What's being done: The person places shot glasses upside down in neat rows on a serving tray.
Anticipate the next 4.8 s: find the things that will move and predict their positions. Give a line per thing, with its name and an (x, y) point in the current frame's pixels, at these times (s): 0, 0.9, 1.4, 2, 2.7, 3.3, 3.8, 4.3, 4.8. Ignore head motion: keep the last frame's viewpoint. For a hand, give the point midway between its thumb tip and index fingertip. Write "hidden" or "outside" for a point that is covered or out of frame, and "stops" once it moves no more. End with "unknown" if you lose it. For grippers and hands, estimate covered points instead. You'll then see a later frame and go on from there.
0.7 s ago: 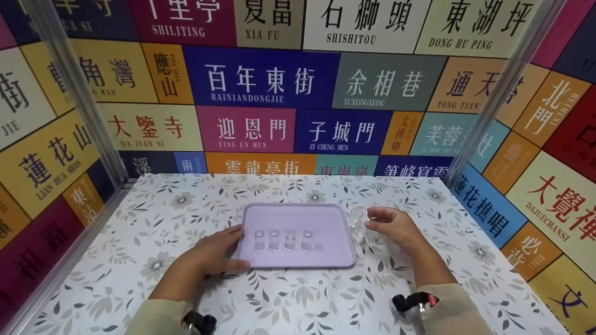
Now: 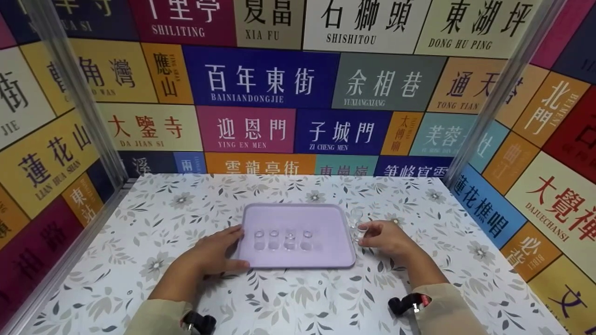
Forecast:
clear shot glass: (359, 234) (363, 224) (359, 216) (350, 210) (329, 208) (323, 222) (321, 237) stops
right hand: (364, 231) (365, 221) (363, 211) (351, 204) (338, 199) (331, 214) (326, 227) (326, 224) (337, 203)

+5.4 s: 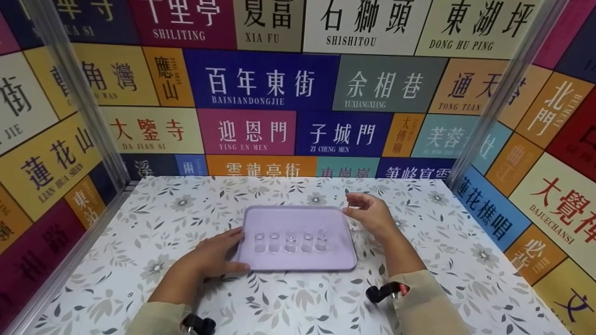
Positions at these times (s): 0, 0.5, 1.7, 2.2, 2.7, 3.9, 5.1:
clear shot glass: (356, 226) (356, 226) (356, 224) (359, 213) (354, 210) (344, 216) (337, 241)
right hand: (350, 198) (361, 199) (359, 220) (362, 207) (358, 205) (357, 209) (342, 228)

